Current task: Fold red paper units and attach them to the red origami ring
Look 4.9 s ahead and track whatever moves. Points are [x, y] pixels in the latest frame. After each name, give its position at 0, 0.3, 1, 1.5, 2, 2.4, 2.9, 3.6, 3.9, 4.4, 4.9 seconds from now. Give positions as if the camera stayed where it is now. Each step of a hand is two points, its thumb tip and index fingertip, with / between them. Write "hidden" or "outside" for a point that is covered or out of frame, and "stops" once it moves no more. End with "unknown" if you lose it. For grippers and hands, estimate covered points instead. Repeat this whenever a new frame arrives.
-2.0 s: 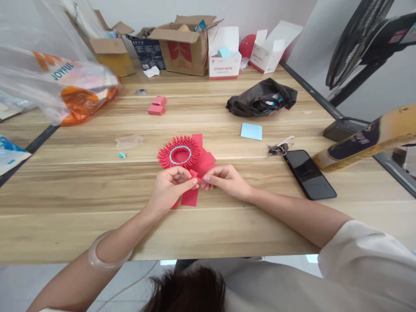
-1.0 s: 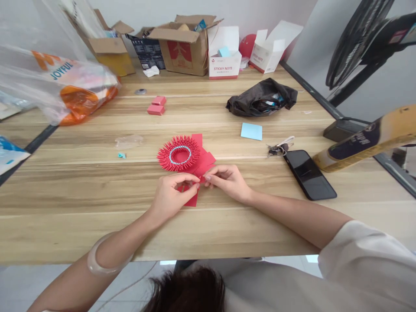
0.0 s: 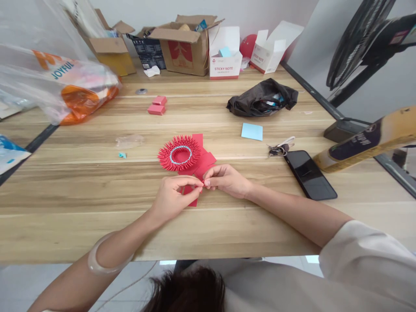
left hand: [202, 188]/[205, 189] [201, 186]/[202, 185] [202, 190]/[205, 189] [201, 188]/[204, 187] [201, 187]/[204, 187] [199, 183]/[200, 183] [200, 185]/[203, 184] [198, 183]/[203, 183] [200, 185]/[199, 182] [205, 190]/[202, 185] [202, 183]/[200, 173]

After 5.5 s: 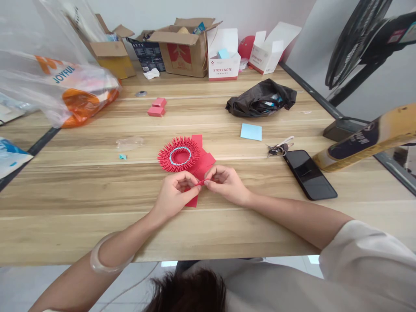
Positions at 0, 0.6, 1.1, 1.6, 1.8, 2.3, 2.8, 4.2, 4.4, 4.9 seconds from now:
red origami ring with light blue inner band: [179, 155] [179, 155] [179, 155] [179, 155] [179, 155] [179, 155] [179, 155] [187, 195] stops
small folded red paper unit: [201, 183] [202, 180] [201, 176] [202, 178] [202, 179] [202, 179] [207, 173] stops
left hand: [202, 187]/[197, 188] [204, 189]/[203, 183] [199, 180]/[196, 178] [199, 183]/[196, 182] [199, 183]/[193, 184] [195, 182]/[193, 181] [177, 165]/[159, 145] [186, 180]/[194, 170] [185, 178]/[193, 169] [185, 174]/[191, 171]
right hand: [204, 184]/[208, 183] [208, 186]/[205, 187] [207, 181]/[202, 172] [207, 180]/[205, 182] [205, 182]/[204, 181] [206, 179]/[207, 180] [207, 180]/[205, 167] [209, 173]/[208, 168] stops

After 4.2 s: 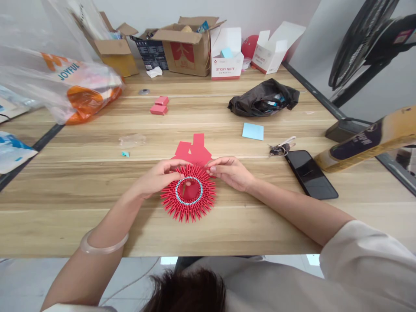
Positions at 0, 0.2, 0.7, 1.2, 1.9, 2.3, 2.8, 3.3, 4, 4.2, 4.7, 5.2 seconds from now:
small folded red paper unit: [208, 169] [208, 169] [208, 169] [207, 169] [207, 171] [207, 171] [206, 172] [206, 173] [206, 174] [206, 175] stops
left hand: [188, 178]/[195, 168] [186, 175]/[194, 167] [186, 172]/[192, 169] [187, 172]/[194, 169] [187, 171]/[194, 171] [187, 172]/[194, 172] [188, 173]/[193, 178] [187, 172]/[188, 178] [188, 171]/[188, 178] [188, 171]/[189, 178] [188, 170]/[191, 174] [188, 173]/[184, 174]
right hand: [211, 171]/[209, 166] [210, 171]/[210, 166] [210, 171]/[210, 167] [210, 172]/[209, 168] [209, 173]/[209, 171] [209, 174]/[209, 171] [208, 175]/[209, 171] [207, 178]/[209, 174] [207, 178]/[209, 175] [207, 180]/[208, 176] stops

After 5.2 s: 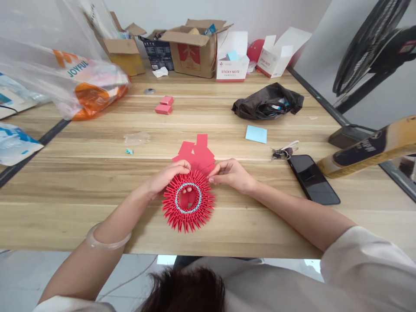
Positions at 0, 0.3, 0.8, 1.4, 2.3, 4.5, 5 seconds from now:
red origami ring with light blue inner band: [188, 199] [187, 197] [187, 197] [186, 197] [186, 198] [190, 187] [190, 188]
left hand: [191, 172]/[188, 173] [190, 169]/[184, 171] [190, 168]/[184, 171] [191, 169]/[183, 172] [190, 170]/[184, 172] [198, 180]/[190, 181] unknown
right hand: [209, 183]/[210, 178] [209, 181]/[210, 177] [208, 182]/[209, 178] [207, 180]/[209, 178] [206, 183]/[208, 181] [212, 174]/[213, 171] [211, 175]/[212, 173]

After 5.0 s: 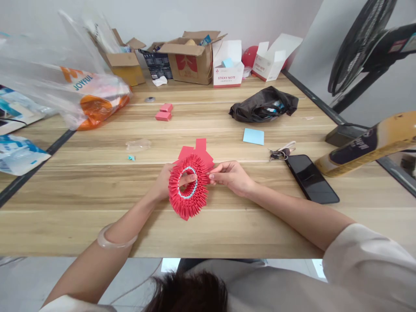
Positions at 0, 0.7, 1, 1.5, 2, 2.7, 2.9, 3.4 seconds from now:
red origami ring with light blue inner band: [190, 191] [191, 192] [187, 190] [190, 193] [189, 191] [194, 197] [193, 196] [185, 184]

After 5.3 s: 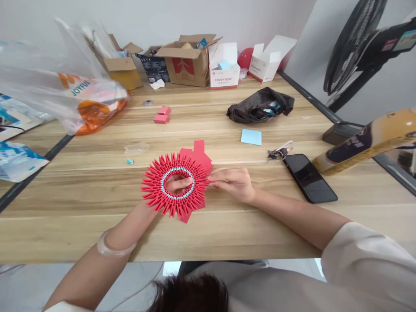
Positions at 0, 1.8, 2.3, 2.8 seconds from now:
red origami ring with light blue inner band: [176, 184] [186, 200] stops
left hand: [197, 181]/[192, 183] [195, 191]/[189, 191] [197, 190]/[190, 191] [198, 191]/[191, 191]
right hand: [212, 185]/[205, 183] [207, 186]/[216, 182] stops

